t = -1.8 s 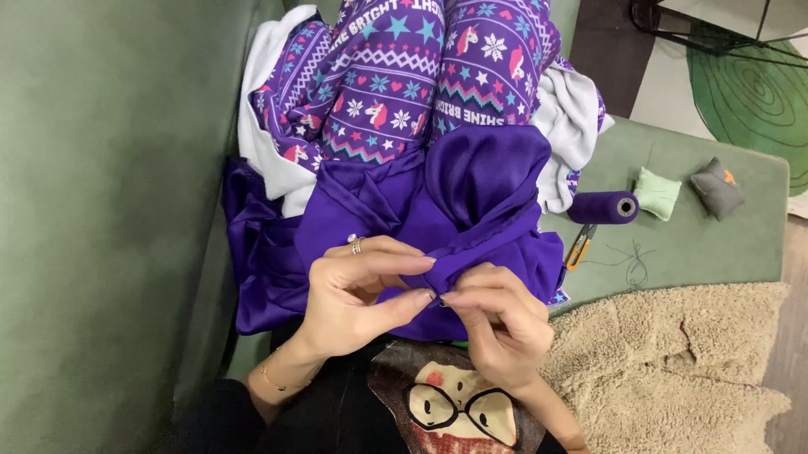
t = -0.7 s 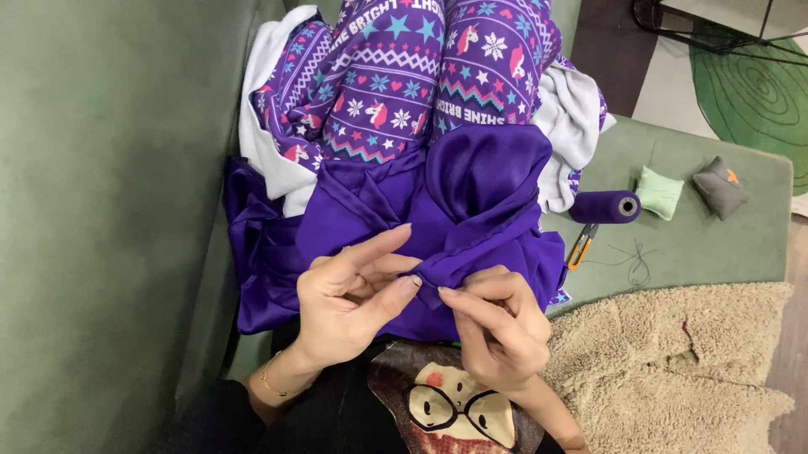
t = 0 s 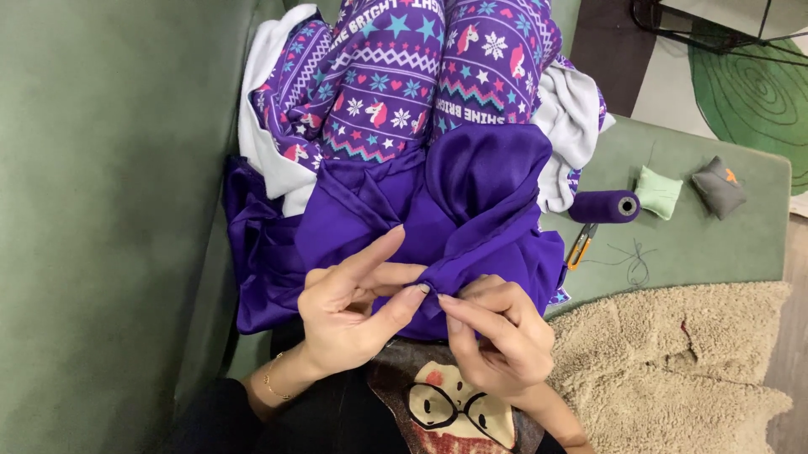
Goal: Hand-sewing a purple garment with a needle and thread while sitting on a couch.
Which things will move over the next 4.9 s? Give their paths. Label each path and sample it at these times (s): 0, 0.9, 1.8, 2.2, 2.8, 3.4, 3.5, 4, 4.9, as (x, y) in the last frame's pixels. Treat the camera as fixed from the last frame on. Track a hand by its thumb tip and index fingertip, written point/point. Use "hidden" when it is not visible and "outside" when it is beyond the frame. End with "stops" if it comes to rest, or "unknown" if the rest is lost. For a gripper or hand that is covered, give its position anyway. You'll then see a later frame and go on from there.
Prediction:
purple satin garment: (427, 230) (430, 233) (428, 224) (457, 243) (454, 237) (451, 232) (451, 232) (442, 240) (434, 172)
sewing needle with thread: (434, 294) (436, 312) (441, 263) hidden hidden hidden hidden hidden hidden
left hand: (419, 292)/(398, 233) (419, 310)/(410, 227) (433, 271)/(403, 187) (466, 256)/(403, 154) (458, 261)/(420, 149) (454, 255)/(445, 260) (455, 255)/(436, 265) (446, 181)/(449, 167) (477, 196)/(481, 200)
right hand: (449, 306)/(448, 297) (459, 304)/(447, 313) (442, 271)/(445, 250) (471, 167)/(492, 179) outside outside outside outside (548, 211)/(558, 195)

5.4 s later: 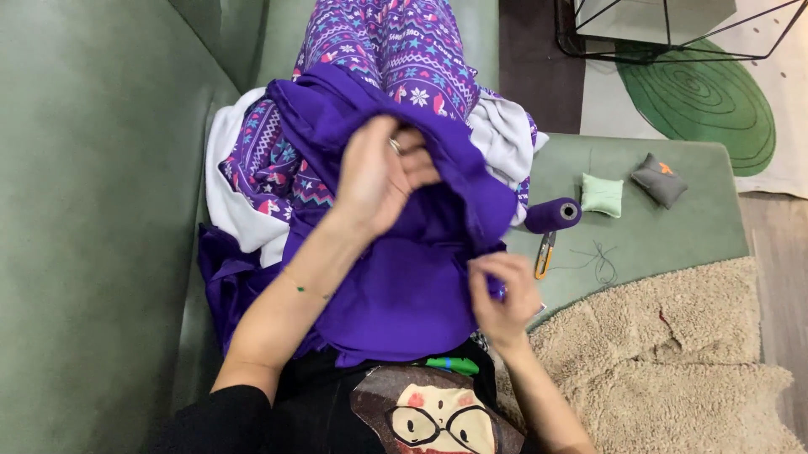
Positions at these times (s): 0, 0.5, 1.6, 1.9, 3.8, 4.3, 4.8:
purple satin garment: (398, 252) (388, 232) (392, 230) (389, 231) (395, 227) (395, 225) (411, 230)
left hand: (398, 116)/(417, 122) (312, 77)/(317, 59) (369, 213)/(370, 212) (346, 197)/(345, 189) (274, 17)/(272, 13) (498, 261)/(506, 264) (384, 177)/(394, 171)
right hand: (471, 259)/(479, 261) (438, 228)/(434, 233) (475, 301)/(479, 309) (508, 318)/(509, 317) (530, 273)/(530, 248) (520, 294)/(525, 297) (553, 308)/(557, 313)

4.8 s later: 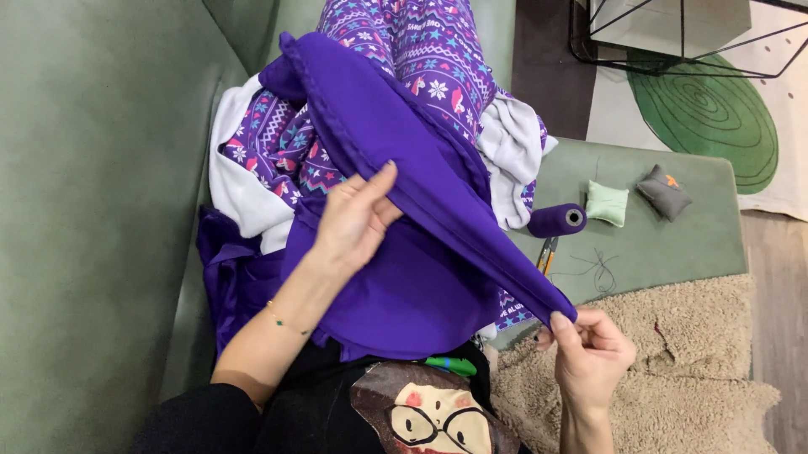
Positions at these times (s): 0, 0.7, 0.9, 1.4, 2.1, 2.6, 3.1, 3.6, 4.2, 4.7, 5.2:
purple satin garment: (417, 227) (388, 218) (388, 205) (370, 223) (375, 226) (382, 228) (385, 232) (401, 227) (391, 240) (397, 237) (399, 226)
left hand: (393, 171)/(403, 166) (334, 144)/(341, 130) (348, 176)/(355, 170) (295, 167)/(309, 163) (273, 158)/(288, 152) (250, 145)/(266, 137) (252, 152)/(265, 146) (238, 161)/(252, 153) (298, 209)/(290, 222) (256, 142)/(250, 145) (266, 101)/(261, 105)
right hand: (555, 315)/(558, 320) (462, 309)/(472, 273) (410, 235)/(381, 227) (486, 249)/(472, 253) (575, 291)/(550, 267) (628, 298)/(611, 292) (645, 286)/(632, 283) (656, 276)/(644, 276) (646, 270)/(636, 270) (670, 263)/(658, 272) (637, 232)/(630, 252)

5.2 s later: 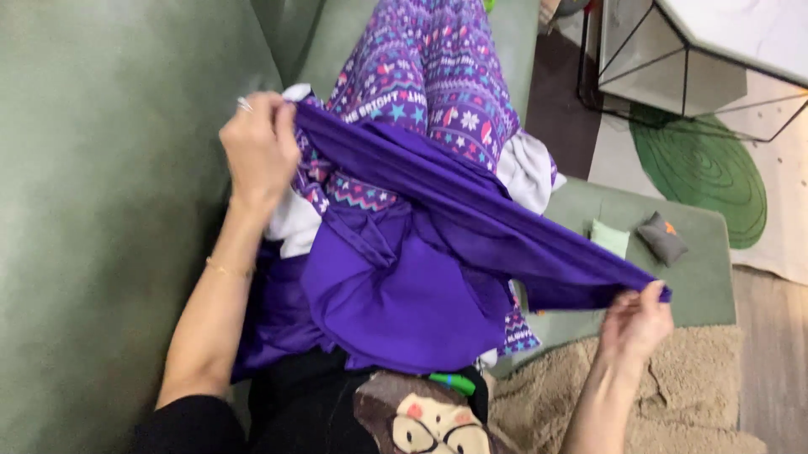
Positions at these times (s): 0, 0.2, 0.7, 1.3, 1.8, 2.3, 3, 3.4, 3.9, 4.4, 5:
purple satin garment: (417, 246) (415, 249) (430, 239) (419, 222) (428, 243) (417, 234) (394, 227) (410, 225) (398, 232) (383, 247) (389, 254)
left hand: (310, 116)/(305, 119) (299, 104)/(292, 109) outside (477, 240)/(489, 246) (402, 185)/(409, 183) (339, 156)/(361, 149) (362, 219)/(368, 212) (391, 221)/(391, 226) (356, 201)/(361, 200) (281, 186)/(288, 182) (282, 173)/(301, 170)
right hand: (641, 275)/(634, 294) (657, 291)/(650, 304) (627, 265)/(608, 265) (537, 299)/(533, 294) (556, 317)/(554, 313) (520, 318)/(487, 303) (412, 242)/(408, 248) (414, 244)/(415, 252) (446, 241)/(448, 245) (510, 254)/(510, 258) (534, 249)/(532, 254)

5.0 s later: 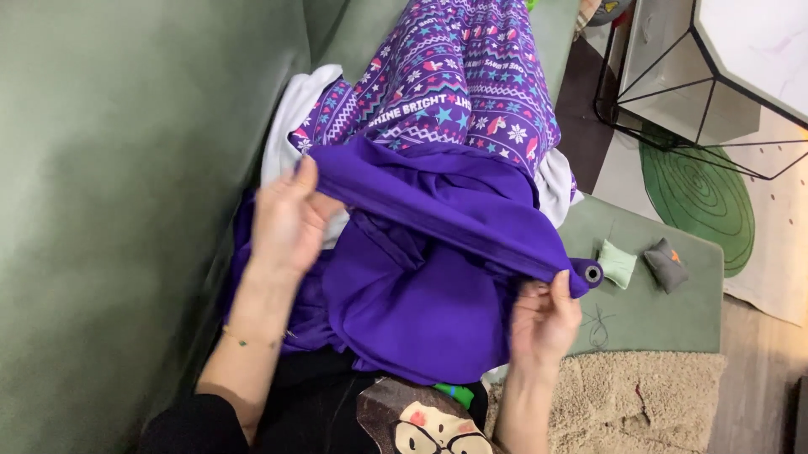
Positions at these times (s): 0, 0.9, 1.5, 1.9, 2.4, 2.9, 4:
purple satin garment: (417, 259) (466, 215) (459, 243) (459, 229) (450, 205) (444, 197) (449, 239)
left hand: (315, 161)/(334, 159) (402, 58)/(418, 64) (439, 67)/(460, 82) (398, 21)/(408, 23) (489, 229)/(488, 237) (481, 220)/(479, 236) (423, 173)/(423, 169)
right hand: (564, 269)/(562, 274) (553, 205)/(551, 207) (573, 254)/(564, 246) (567, 267)/(564, 265) (530, 284)/(532, 278) (521, 287)/(510, 269) (617, 366)/(626, 395)

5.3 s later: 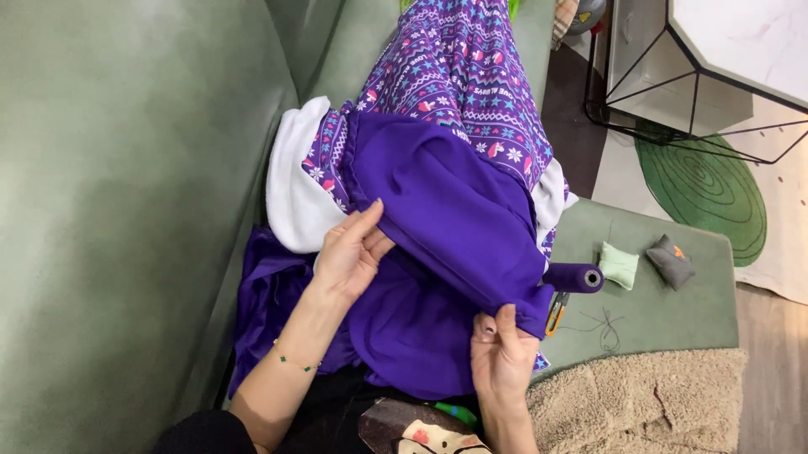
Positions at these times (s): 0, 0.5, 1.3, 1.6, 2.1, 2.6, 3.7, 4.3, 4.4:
purple satin garment: (423, 259) (428, 259) (434, 266) (438, 273) (436, 277) (402, 296) (375, 290) (367, 289) (366, 288)
left hand: (380, 204)/(378, 209) (332, 179)/(337, 174) (301, 161)/(307, 154) (304, 164)/(308, 161) (315, 185)/(314, 184) (325, 241)/(322, 229) (351, 247)/(353, 228) (356, 258)/(337, 206) (356, 259)/(335, 206)
right hand: (506, 307)/(524, 283) (549, 341)/(539, 351) (663, 408)/(639, 410) (709, 413)/(692, 438) (575, 407)/(580, 422) (478, 222)/(479, 220) (441, 233)/(432, 194) (396, 254)/(392, 253) (398, 258)/(392, 255)

